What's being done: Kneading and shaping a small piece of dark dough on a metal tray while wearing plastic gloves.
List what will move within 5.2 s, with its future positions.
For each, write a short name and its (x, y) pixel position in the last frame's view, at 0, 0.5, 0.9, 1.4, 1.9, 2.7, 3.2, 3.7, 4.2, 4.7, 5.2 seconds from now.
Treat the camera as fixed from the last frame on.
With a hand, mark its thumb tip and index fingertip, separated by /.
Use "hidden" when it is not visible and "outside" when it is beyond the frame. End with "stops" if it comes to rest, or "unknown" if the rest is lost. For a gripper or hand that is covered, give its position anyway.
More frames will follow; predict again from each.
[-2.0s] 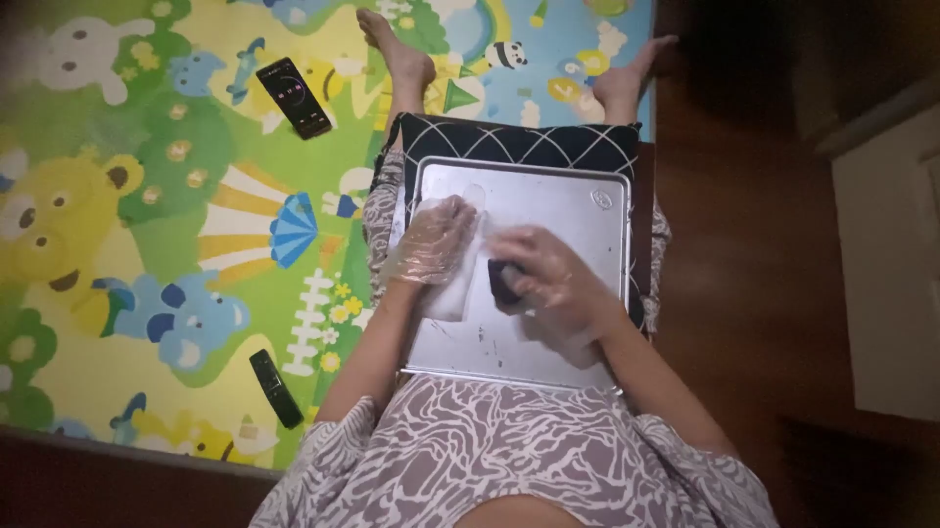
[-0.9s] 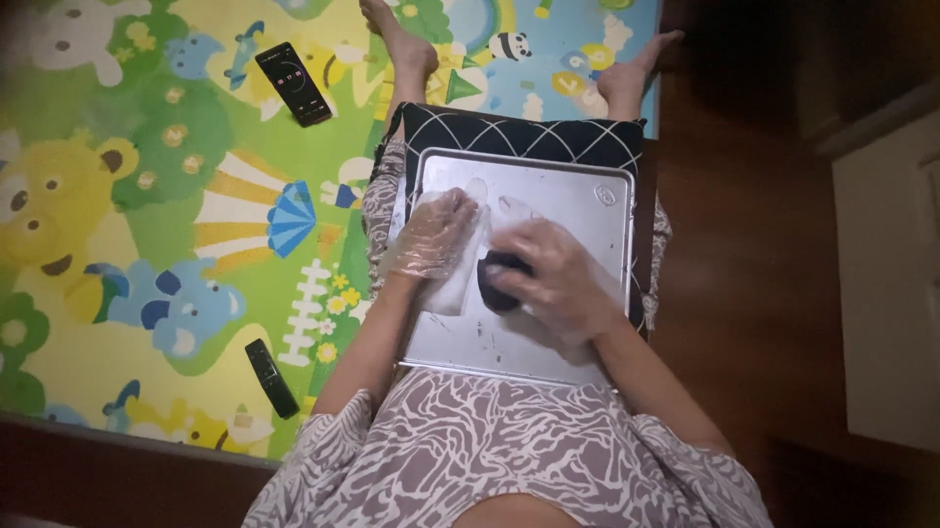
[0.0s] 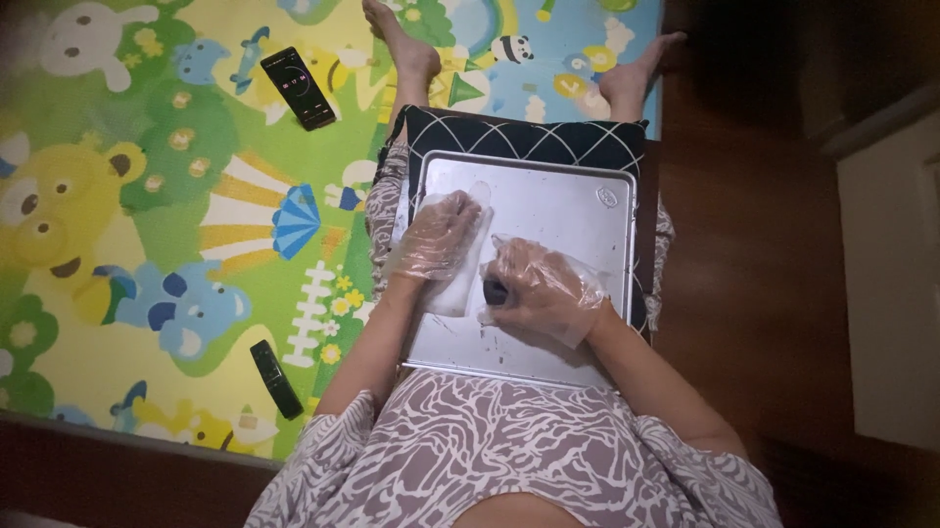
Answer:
small lump of dark dough: (498, 290) (503, 299) (515, 302) (513, 284) (504, 294) (516, 283) (523, 303) (526, 288) (527, 282) (533, 297) (529, 296)
left hand: (475, 207)/(472, 218) (474, 208)/(471, 218) (478, 209)/(474, 220) (478, 209)/(475, 217) (480, 207)/(477, 215) (539, 311)/(545, 243) (535, 325)/(531, 308) (556, 303)/(550, 289) (547, 324)/(577, 233) (575, 326)/(576, 268) (516, 318)/(562, 280)
right hand: (490, 318)/(483, 273) (500, 325)/(491, 286) (511, 331)/(503, 300) (520, 283)/(500, 246) (495, 298)/(486, 291) (568, 221)/(564, 226) (551, 221)/(558, 248) (545, 226)/(553, 242) (541, 236)/(547, 241) stops

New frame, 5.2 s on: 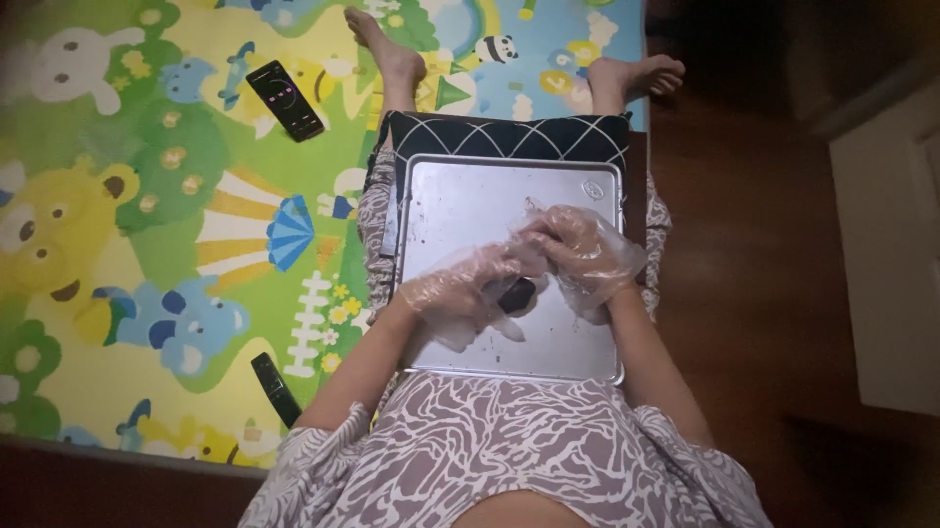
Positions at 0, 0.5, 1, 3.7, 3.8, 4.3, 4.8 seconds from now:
left hand: (504, 317)/(547, 277) (545, 315)/(551, 267) (542, 338)/(572, 275) (532, 296)/(526, 296) (531, 300)/(525, 297) (537, 315)/(524, 320) (524, 279)/(527, 280)
right hand: (532, 239)/(532, 241) (532, 247)/(537, 246) (539, 242)/(530, 240) (532, 247)/(536, 243) (535, 246)/(538, 243) (558, 239)/(544, 230) (580, 219)/(542, 220)

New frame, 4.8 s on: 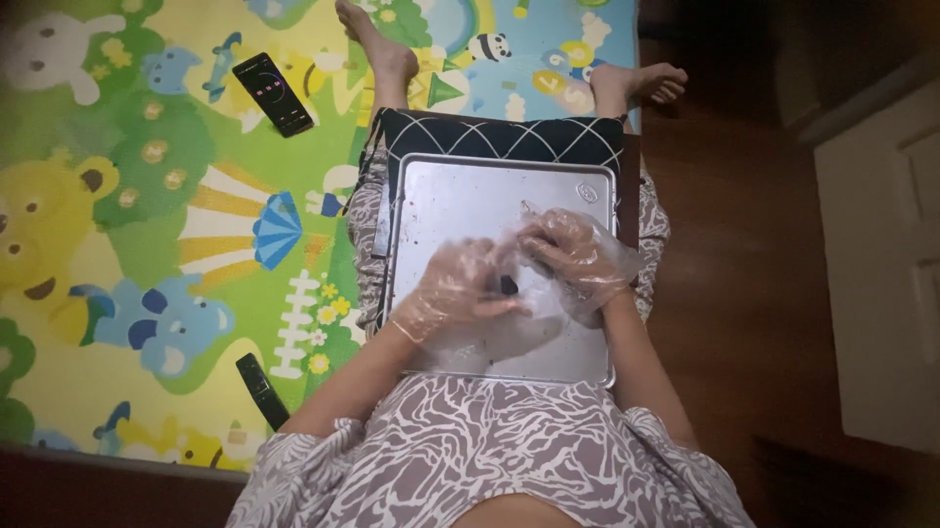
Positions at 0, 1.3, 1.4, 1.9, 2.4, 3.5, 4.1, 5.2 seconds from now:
small lump of dark dough: (507, 286) (514, 311) (513, 310) (523, 300) (517, 295) (525, 286) hidden (511, 307)
left hand: (522, 281)/(526, 283) (511, 359)/(532, 297) (511, 357)/(530, 301) (534, 330)/(550, 275) (548, 326)/(562, 260) (551, 291)/(565, 274) (533, 315)/(551, 292) (511, 330)/(515, 312)
right hand: (577, 220)/(539, 221) (527, 241)/(529, 245) (528, 241)/(529, 245) (524, 239)/(527, 235) (525, 249)/(535, 244) (530, 254)/(527, 232) (538, 251)/(525, 226) (520, 247)/(523, 248)

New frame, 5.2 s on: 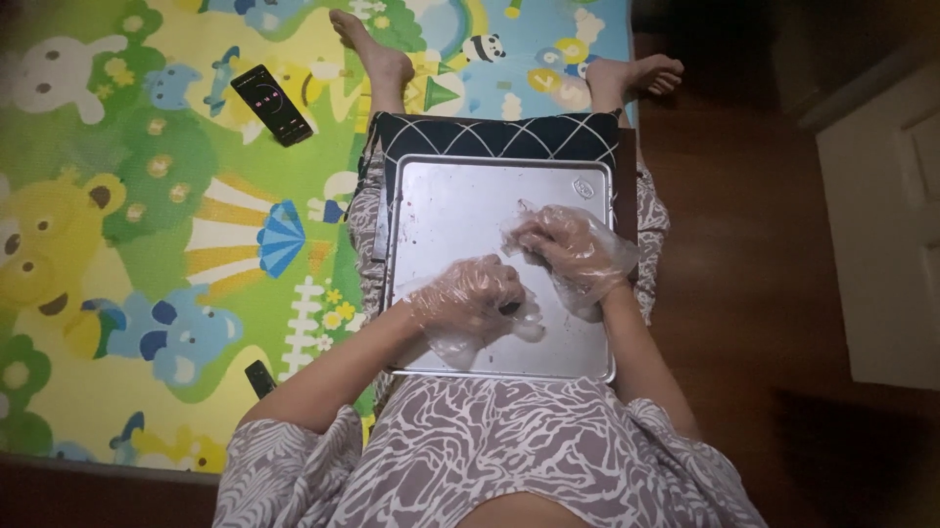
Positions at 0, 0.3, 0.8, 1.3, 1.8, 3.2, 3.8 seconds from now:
small lump of dark dough: (508, 304) (504, 306) (505, 300) (516, 256) (499, 264) (454, 255) (454, 255)
left hand: (509, 326)/(512, 309) (512, 333)/(514, 317) (517, 310)/(519, 307) (517, 254)/(526, 224) (483, 222)/(467, 193) (447, 211)/(448, 191) (451, 220)/(445, 200)
right hand: (515, 244)/(518, 245) (522, 242)/(521, 243) (520, 240)/(519, 235) (511, 258)/(506, 232) (485, 299)/(480, 248) (518, 246)/(490, 236) (503, 227)/(490, 235)

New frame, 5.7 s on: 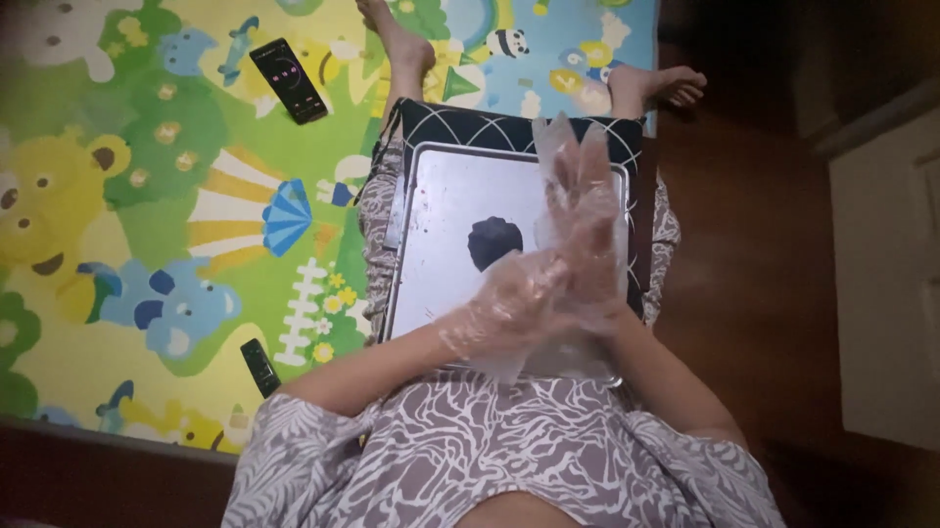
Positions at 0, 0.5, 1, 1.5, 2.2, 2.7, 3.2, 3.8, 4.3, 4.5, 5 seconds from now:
small lump of dark dough: (495, 243) (495, 243) (496, 260) (495, 315) (502, 261) (495, 266) (495, 276) (530, 294) (509, 269) (505, 267) (499, 267)
left hand: (594, 307)/(590, 292) (632, 278)/(661, 258) (498, 241)/(508, 241) (446, 196)/(442, 203) (453, 204)/(452, 207) (440, 193)/(437, 199) (434, 197)/(432, 199) (438, 196)/(435, 200) (440, 196)/(439, 203) (442, 195)/(440, 205) (430, 190)/(430, 200)
right hand: (590, 217)/(587, 138) (533, 271)/(534, 159) (482, 268)/(478, 227) (487, 292)/(478, 259) (504, 256)/(501, 250) (484, 305)/(462, 248) (480, 289)/(485, 273) (499, 311)/(499, 311) (504, 284)/(488, 237) (508, 287)/(506, 244) (484, 300)/(469, 240)

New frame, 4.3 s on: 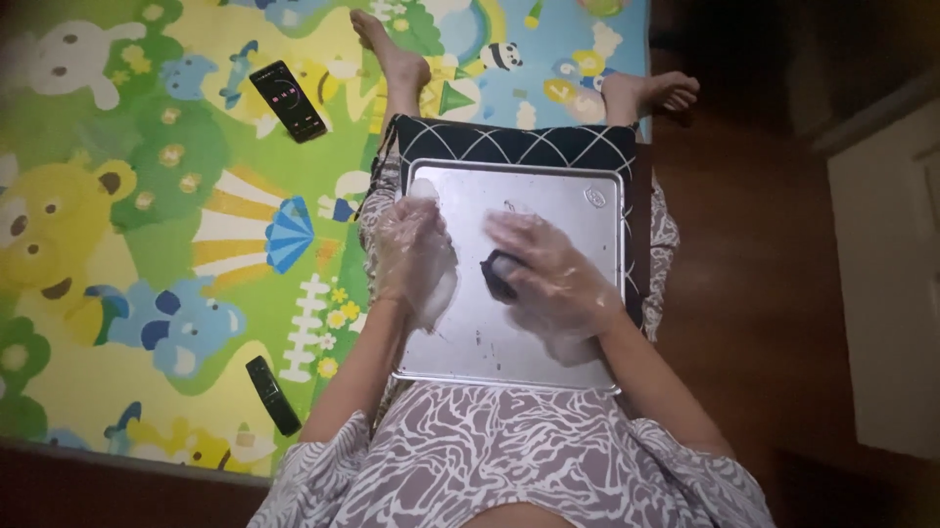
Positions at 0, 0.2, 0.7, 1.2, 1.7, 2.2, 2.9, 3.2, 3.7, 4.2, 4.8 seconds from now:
small lump of dark dough: (504, 276) (499, 273) (495, 273) (500, 283) (514, 301) (507, 272) (502, 270) (490, 274) (491, 277) (501, 285) (510, 263)
right hand: (503, 290)/(485, 244) (506, 293)/(503, 251) (484, 307)/(467, 247) (492, 298)/(487, 273) (499, 313)/(488, 298) (498, 283)/(476, 243) (494, 305)/(481, 257) (481, 303)/(456, 263) (477, 302)/(474, 271) (510, 293)/(502, 285) (506, 256)/(490, 241)

